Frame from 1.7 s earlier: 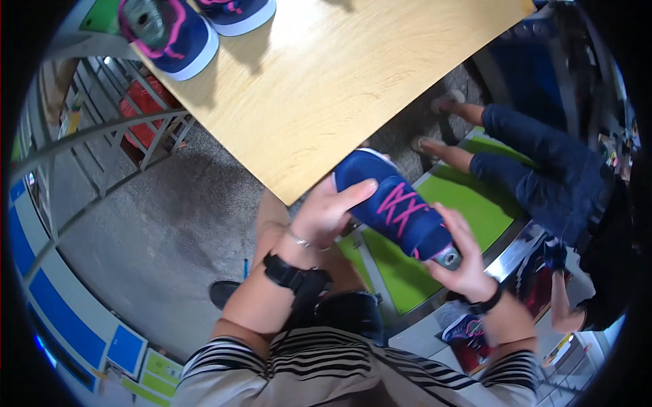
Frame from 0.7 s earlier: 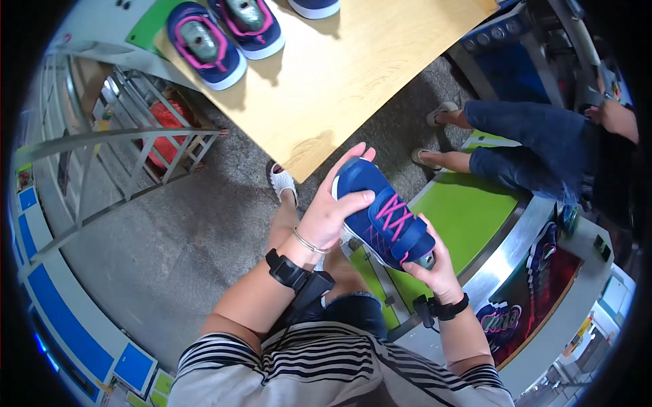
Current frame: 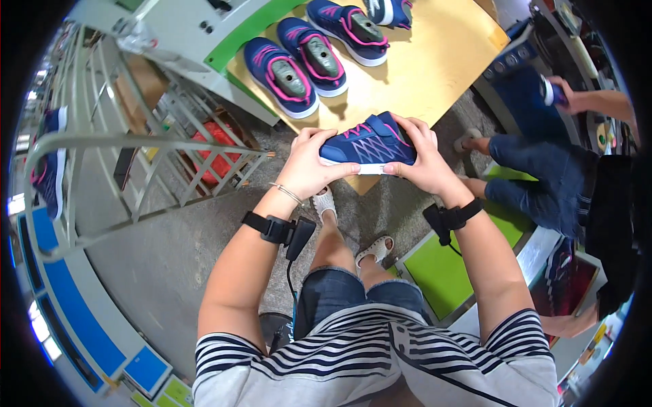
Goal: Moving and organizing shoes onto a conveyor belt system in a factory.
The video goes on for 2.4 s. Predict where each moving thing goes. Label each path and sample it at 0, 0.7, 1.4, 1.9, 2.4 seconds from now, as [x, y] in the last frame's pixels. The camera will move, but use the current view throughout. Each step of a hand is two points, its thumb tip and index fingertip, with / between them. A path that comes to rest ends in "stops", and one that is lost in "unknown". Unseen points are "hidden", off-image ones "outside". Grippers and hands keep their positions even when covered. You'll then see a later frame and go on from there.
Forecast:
navy sneaker with pink laces: [367, 144] [364, 168] [362, 169] [383, 150] [380, 152]
left hand: [355, 172]/[331, 130] [298, 164]/[302, 165] [286, 149]/[282, 152] [372, 181]/[358, 132] [366, 171]/[349, 128]
right hand: [384, 173]/[395, 117] [388, 198]/[405, 144] [386, 200]/[403, 147] [384, 176]/[398, 133] [407, 163]/[397, 159]

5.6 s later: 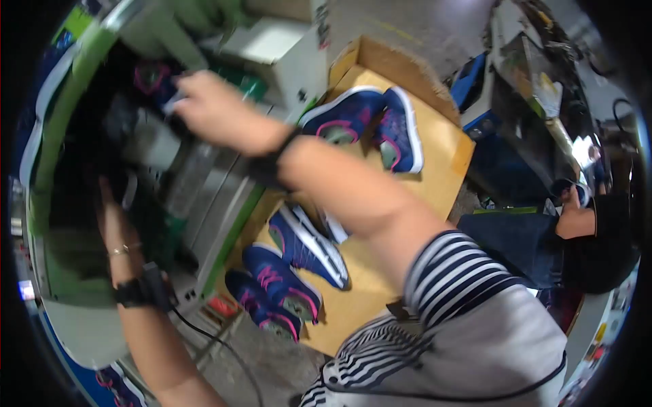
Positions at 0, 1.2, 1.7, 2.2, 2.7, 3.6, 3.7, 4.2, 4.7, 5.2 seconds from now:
navy sneaker with pink laces: [117, 188] [103, 145] [103, 145] [103, 145] hidden hidden hidden hidden hidden hidden
navy sneaker with pink laces: [261, 305] [261, 305] [256, 299] [140, 288] [100, 197] stops
navy sneaker with pink laces: [282, 282] [282, 282] [275, 271] [211, 159] [149, 93] stops
navy sneaker with pink laces: [160, 83] hidden [123, 91] [123, 91] hidden hidden hidden hidden hidden hidden
navy sneaker with pink laces: [309, 244] [309, 244] [309, 244] [309, 244] [309, 244] [309, 244] [301, 234] [317, 304] [307, 310] [306, 325]
navy sneaker with pink laces: [399, 130] [399, 130] [399, 130] [399, 130] [399, 130] [418, 233] [418, 236] [419, 239] [362, 270] [355, 276]
navy sneaker with pink laces: hidden [390, 262] [388, 250] [388, 250] [388, 250] [388, 250] [388, 250] [388, 250] [331, 290] [322, 298]
left hand: [121, 182]/[109, 174] [355, 333]/[359, 324] [288, 311]/[247, 304] [152, 312]/[129, 267] [176, 265]/[145, 245] [361, 263]/[355, 239] [325, 248]/[332, 226] [300, 289]/[293, 272] [321, 309]/[286, 290] [296, 341]/[269, 325]
right hand: [195, 95]/[196, 78] [393, 283]/[402, 254] [296, 314]/[292, 278] [246, 151]/[239, 100] [289, 104]/[284, 89] [427, 265]/[443, 230] [423, 265]/[438, 231] [424, 267]/[437, 231] [378, 304]/[382, 261] [388, 200]/[416, 153]

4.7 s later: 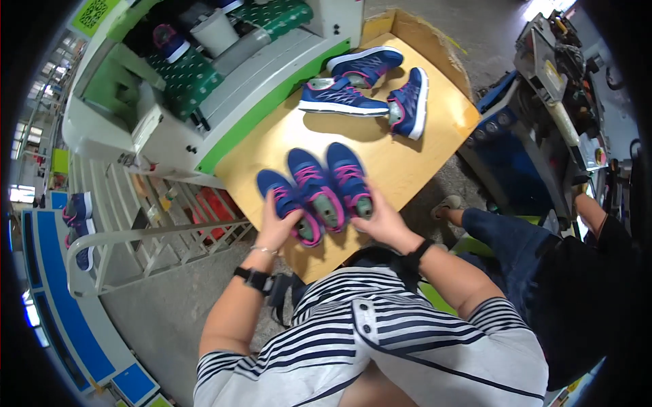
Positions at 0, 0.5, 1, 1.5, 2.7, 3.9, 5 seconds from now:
navy sneaker with pink laces: [342, 98] [342, 98] [342, 98] [359, 125] [248, 150] [240, 155] [240, 155]
navy sneaker with pink laces: [365, 66] [365, 66] [365, 66] [365, 66] [365, 66] [365, 66] [394, 172]
navy sneaker with pink laces: [410, 103] [420, 102] [414, 157] [383, 180] [381, 175] outside outside
navy sneaker with pink laces: hidden hidden hidden hidden [346, 95] [166, 59] [173, 37]
left hand: [301, 212]/[276, 190] [266, 236]/[248, 214] [283, 141]/[273, 134] [337, 114]/[336, 103] [246, 157]/[238, 128] [168, 49]/[145, 54] [363, 201]/[351, 170]
right hand: [356, 220]/[370, 180] [388, 136]/[418, 101] [409, 186]/[431, 162] [388, 219]/[402, 190] [385, 203]/[400, 177] [244, 12]/outside [407, 203]/[409, 193]

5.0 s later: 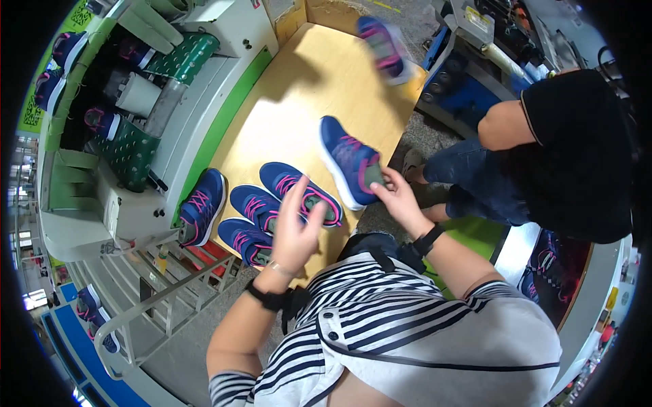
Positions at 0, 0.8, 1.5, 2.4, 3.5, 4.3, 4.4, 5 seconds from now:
navy sneaker with pink laces: [349, 161] [190, 131] [98, 120] [98, 120] [98, 120] [98, 120] [98, 120] hidden
navy sneaker with pink laces: [298, 192] [297, 187] [159, 42] [138, 47] [138, 47] [138, 47] [138, 47] hidden
navy sneaker with pink laces: hidden [237, 104] [237, 104] [301, 151] [349, 203] [258, 85] [190, 50] [154, 44]
navy sneaker with pink laces: hidden hidden hidden hidden [232, 159] [184, 137] [136, 132] [115, 127]
left hand: [321, 206]/[300, 179] [187, 133]/[173, 115] [161, 133]/[127, 126] [275, 217]/[261, 201] [215, 170]/[189, 180] [184, 161]/[175, 141] [140, 149]/[124, 143] [274, 224]/[266, 194]
right hand: [374, 185]/[374, 174] [319, 216]/[317, 179] [164, 44]/[166, 19] [323, 157]/[340, 132] [359, 213]/[364, 183] [287, 102]/[299, 67] [216, 58]/[225, 25] [328, 187]/[320, 162]

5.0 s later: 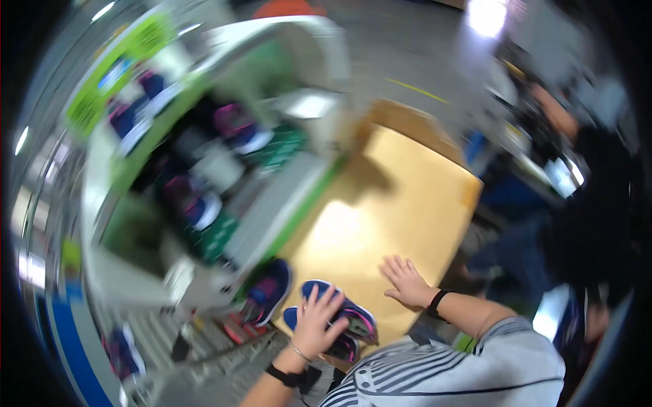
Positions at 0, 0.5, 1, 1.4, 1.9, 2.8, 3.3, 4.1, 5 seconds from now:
navy sneaker with pink laces: hidden [538, 398] [538, 398] [538, 398] [532, 401] outside [396, 398] [390, 381] [395, 401]
left hand: [346, 322]/[342, 296] [363, 332]/[361, 311] [352, 337]/[368, 315] [364, 361]/[364, 351] [337, 403]/[343, 406] [416, 388]/[419, 380] [389, 369]/[392, 365] [387, 372]/[394, 363] [382, 399]/[373, 372]
right hand: [387, 289]/[381, 267] [429, 381]/[430, 380] outside outside outside [435, 397]/[439, 367] [413, 404]/[424, 379] outside/[421, 385] [441, 382]/[421, 383]

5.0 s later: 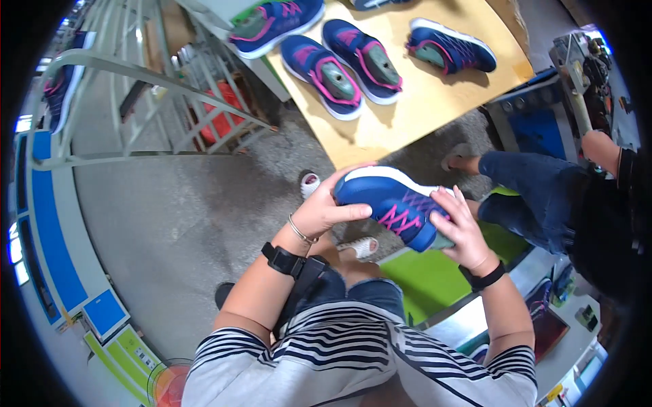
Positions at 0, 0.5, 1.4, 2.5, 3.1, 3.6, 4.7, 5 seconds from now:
navy sneaker with pink laces: [395, 206] [337, 138] [358, 120] [396, 141] [375, 143] [359, 157] [329, 147] [321, 146]
left hand: [366, 206]/[367, 164] [300, 168]/[302, 131] [356, 160]/[329, 106] [358, 179]/[337, 127] [325, 176]/[319, 156] [339, 143]/[320, 127] [317, 130]/[315, 123] [298, 127]/[310, 121]
right hand: [436, 240]/[426, 211] [375, 169]/[389, 112] [369, 161]/[394, 97] [400, 145]/[391, 126] [414, 155]/[386, 126] [384, 155]/[382, 142] [327, 133]/[330, 125] [335, 138]/[343, 135]

